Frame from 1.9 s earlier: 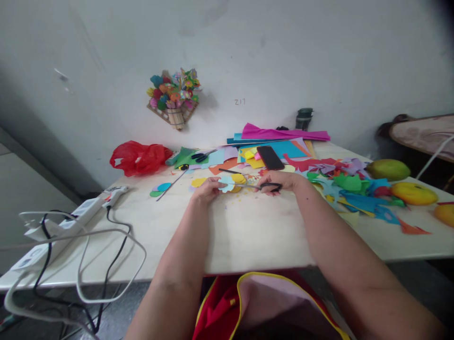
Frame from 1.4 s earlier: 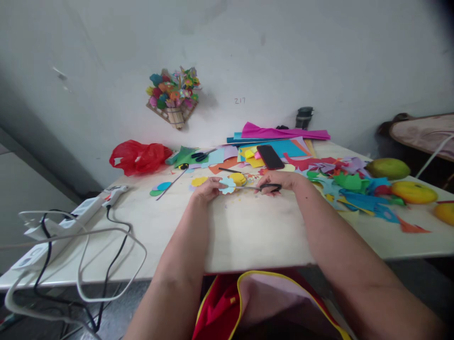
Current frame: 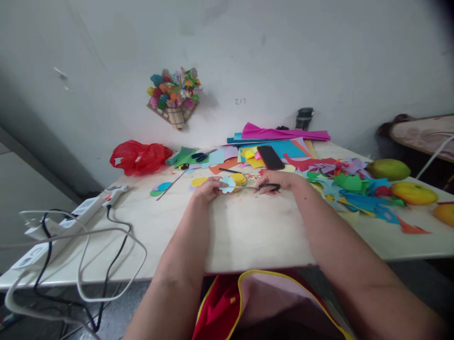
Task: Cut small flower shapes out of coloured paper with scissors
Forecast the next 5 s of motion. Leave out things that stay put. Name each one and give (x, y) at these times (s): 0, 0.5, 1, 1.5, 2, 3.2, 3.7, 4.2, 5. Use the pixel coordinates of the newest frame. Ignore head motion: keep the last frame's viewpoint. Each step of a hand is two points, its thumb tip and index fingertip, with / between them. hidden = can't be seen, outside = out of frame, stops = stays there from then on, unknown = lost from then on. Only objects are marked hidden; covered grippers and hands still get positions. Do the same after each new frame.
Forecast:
black-handled scissors: (258, 187) (259, 187) (249, 180) (243, 182) (246, 187) (244, 186) (249, 178) (248, 173) (246, 172)
light blue and yellow paper flower: (227, 184) (225, 178) (226, 174) (230, 174) (237, 178) (228, 175) (227, 175) (232, 178) (233, 178)
left hand: (227, 186)/(226, 184) (225, 181)/(223, 180) (228, 177)/(226, 177) (231, 175)/(227, 179) (240, 177)/(232, 183) (233, 177)/(231, 177) (231, 175)/(230, 176) (235, 180)/(233, 181) (238, 179)/(236, 178)
right hand: (257, 194)/(255, 195) (257, 193)/(258, 195) (246, 186)/(248, 183) (246, 182)/(246, 183) unknown

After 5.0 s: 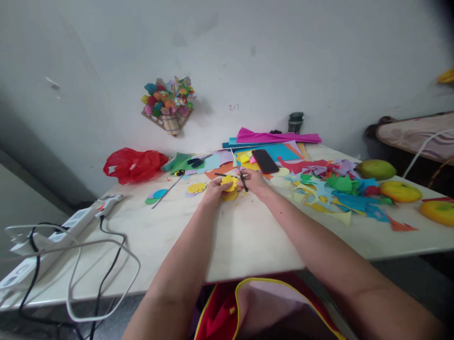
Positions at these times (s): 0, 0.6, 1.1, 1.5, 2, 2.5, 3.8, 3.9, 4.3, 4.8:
black-handled scissors: (241, 177) (241, 182) stops
light blue and yellow paper flower: (229, 183) (221, 175) stops
left hand: (234, 183)/(232, 182) (228, 175)/(226, 176) (227, 175)/(225, 175) (227, 177)/(225, 176) (227, 177)/(225, 175) (226, 177)/(224, 176) (226, 178)/(224, 178) (226, 178)/(225, 178) (229, 178)/(226, 180) (228, 180)/(223, 185)
right hand: (235, 183)/(237, 175) (232, 183)/(237, 184) (231, 185)/(236, 190) stops

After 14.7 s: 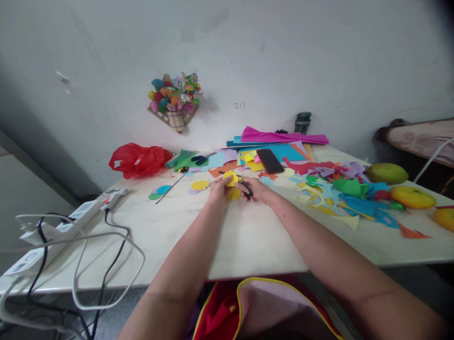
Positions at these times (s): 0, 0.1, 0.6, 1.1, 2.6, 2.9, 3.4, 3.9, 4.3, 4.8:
black-handled scissors: (244, 185) (244, 185) (244, 185) (243, 185) (248, 180) (250, 176) (246, 177) (245, 184) stops
left hand: (233, 176)/(229, 178) (232, 175)/(229, 177) (230, 175)/(227, 176) (229, 175)/(225, 177) (233, 179)/(228, 179) (240, 183)/(235, 184) (235, 179)/(233, 177) (229, 175)/(227, 175) stops
right hand: (233, 186)/(238, 189) (233, 186)/(238, 189) (233, 186)/(238, 189) (232, 187)/(238, 190) (237, 185)/(243, 182) (240, 182)/(245, 176) (238, 184)/(242, 178) (236, 187)/(242, 188) stops

